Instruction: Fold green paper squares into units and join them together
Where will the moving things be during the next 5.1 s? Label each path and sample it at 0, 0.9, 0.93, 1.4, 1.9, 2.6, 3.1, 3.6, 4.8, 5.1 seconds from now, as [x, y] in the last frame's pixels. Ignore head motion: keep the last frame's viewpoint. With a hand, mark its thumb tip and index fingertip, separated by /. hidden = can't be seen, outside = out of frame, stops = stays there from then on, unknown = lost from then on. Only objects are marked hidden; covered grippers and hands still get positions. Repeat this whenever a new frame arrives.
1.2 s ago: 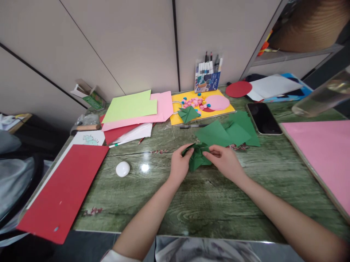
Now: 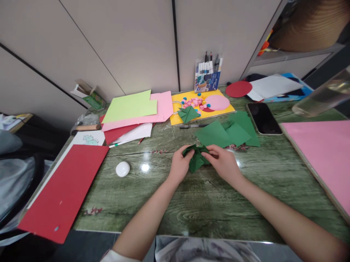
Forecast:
bunch of folded green paper units: [197, 159] [199, 159] [199, 159] [200, 159] [203, 160] [202, 162] [202, 162] [204, 156] [209, 155] [211, 149]
left hand: [194, 151]/[196, 149] [194, 152]/[199, 148] [194, 152]/[199, 148] [193, 153]/[196, 148] [197, 154]/[199, 151] [197, 159]/[201, 155] [197, 157]/[201, 153] [195, 152]/[195, 144] [194, 159]/[192, 143] [189, 154]/[188, 143]
right hand: [204, 154]/[204, 152] [204, 154]/[201, 149] [204, 154]/[202, 151] [205, 153]/[205, 155] [206, 153]/[215, 159] [206, 157]/[210, 161] [206, 156]/[213, 161] [207, 152]/[212, 155] [206, 151]/[210, 152] [211, 147]/[213, 145]

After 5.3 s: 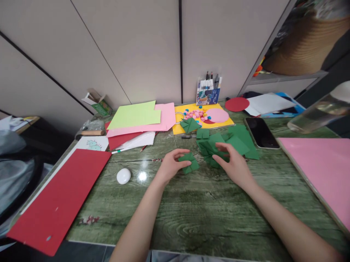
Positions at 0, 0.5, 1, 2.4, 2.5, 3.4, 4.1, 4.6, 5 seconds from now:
bunch of folded green paper units: [212, 149] [214, 153] [217, 151] [238, 146] stops
thin white tape roll: [179, 118] [179, 118] [179, 118] [207, 147] [204, 154] [203, 164] [200, 162] [204, 165] [209, 165]
left hand: [191, 163]/[190, 152] [162, 151]/[160, 146] [164, 152]/[164, 146] [204, 160]/[200, 154] [201, 168]/[198, 161] [207, 176]/[208, 179] [204, 176]/[204, 181] [201, 172]/[209, 171] [207, 179]/[213, 172]
right hand: [215, 155]/[216, 146] [214, 157]/[211, 150] [215, 157]/[212, 150] [215, 158]/[212, 148] [214, 159]/[210, 153] [214, 167]/[209, 157] [215, 167]/[209, 157] [216, 160]/[209, 157] [213, 159]/[209, 158]

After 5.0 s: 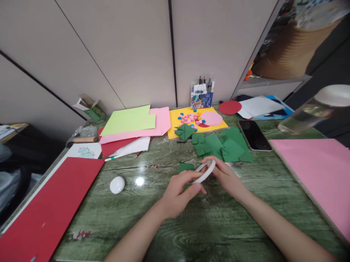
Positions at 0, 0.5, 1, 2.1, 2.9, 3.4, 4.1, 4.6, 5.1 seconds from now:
thin white tape roll: [203, 172] [204, 170] [196, 166] [201, 175] [204, 176] [201, 173] [201, 179] [203, 174] [201, 178]
left hand: [201, 186]/[207, 178] [205, 190]/[208, 176] [191, 173]/[195, 161] [196, 191]/[198, 196] [201, 193]/[200, 199] [201, 181]/[202, 192] [204, 186]/[203, 193] [198, 184]/[199, 192] [202, 186]/[202, 194]
right hand: [207, 164]/[203, 163] [202, 170]/[199, 173] [206, 164]/[204, 170] [206, 169]/[205, 172] [211, 168]/[206, 167] [210, 170]/[203, 162] [210, 174]/[202, 172] [213, 166]/[208, 163] [213, 175]/[203, 171]

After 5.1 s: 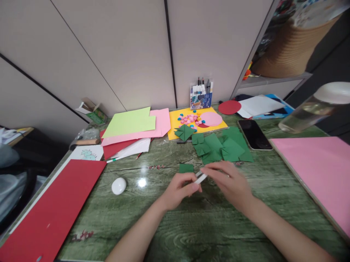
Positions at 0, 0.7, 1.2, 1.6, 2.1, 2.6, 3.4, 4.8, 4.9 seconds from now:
thin white tape roll: [200, 178] [202, 178] [194, 168] [189, 167] [187, 167] stops
left hand: [201, 186]/[201, 194] [200, 186]/[202, 192] [198, 180]/[198, 186] [197, 183]/[197, 184] [196, 181]/[195, 183] [196, 182]/[197, 183] [195, 181]/[195, 182] stops
right hand: [212, 175]/[202, 171] [212, 175]/[202, 168] [210, 175]/[202, 164] [208, 173]/[203, 173] [208, 174]/[202, 172] [205, 178]/[203, 179] [207, 178]/[205, 179] [207, 178]/[199, 174] [206, 177]/[201, 175]

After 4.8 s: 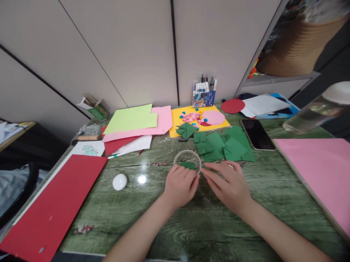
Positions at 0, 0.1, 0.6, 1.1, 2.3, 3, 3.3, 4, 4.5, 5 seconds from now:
folded green paper unit: [188, 166] [188, 166] [188, 166] [188, 166] [188, 166] [189, 171] [190, 172] [196, 172] [199, 171] [199, 169]
thin white tape roll: [187, 165] [188, 165] [190, 167] [188, 167] [181, 158] [160, 154] stops
small piece of white tape: hidden hidden hidden [203, 173] [210, 161] [207, 158] [204, 159] [207, 153] [211, 153] [212, 153]
left hand: [197, 177]/[195, 179] [198, 178]/[195, 180] [200, 181]/[197, 183] [199, 180]/[196, 184] [192, 171]/[189, 175] [190, 173]/[187, 161] [191, 176]/[188, 166] [194, 171]/[191, 162] [203, 181]/[198, 171] [203, 179]/[199, 171]
right hand: [209, 176]/[201, 173] [208, 175]/[203, 174] [207, 176]/[206, 177] [210, 175]/[205, 174] [212, 161]/[211, 162] [210, 165]/[207, 158] [206, 168]/[205, 160] [205, 171]/[207, 155] [208, 169]/[212, 154] [206, 174]/[212, 154]

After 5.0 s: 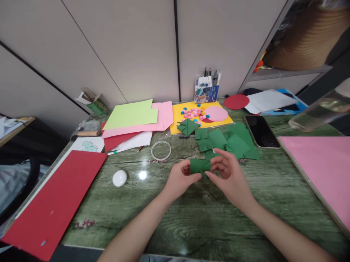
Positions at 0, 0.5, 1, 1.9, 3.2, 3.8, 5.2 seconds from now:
folded green paper unit: [200, 167] [197, 167] [195, 167] [196, 166] [192, 163] stops
small piece of white tape: [214, 151] [219, 151] [216, 151] [202, 171] hidden hidden hidden
left hand: [204, 176]/[200, 168] [203, 175]/[199, 167] [204, 176]/[200, 169] [202, 171]/[198, 171] [198, 168]/[198, 165] stops
right hand: [208, 171]/[215, 152] [211, 171]/[220, 150] [208, 172]/[215, 150] [207, 177]/[202, 175] [209, 171]/[202, 169] stops

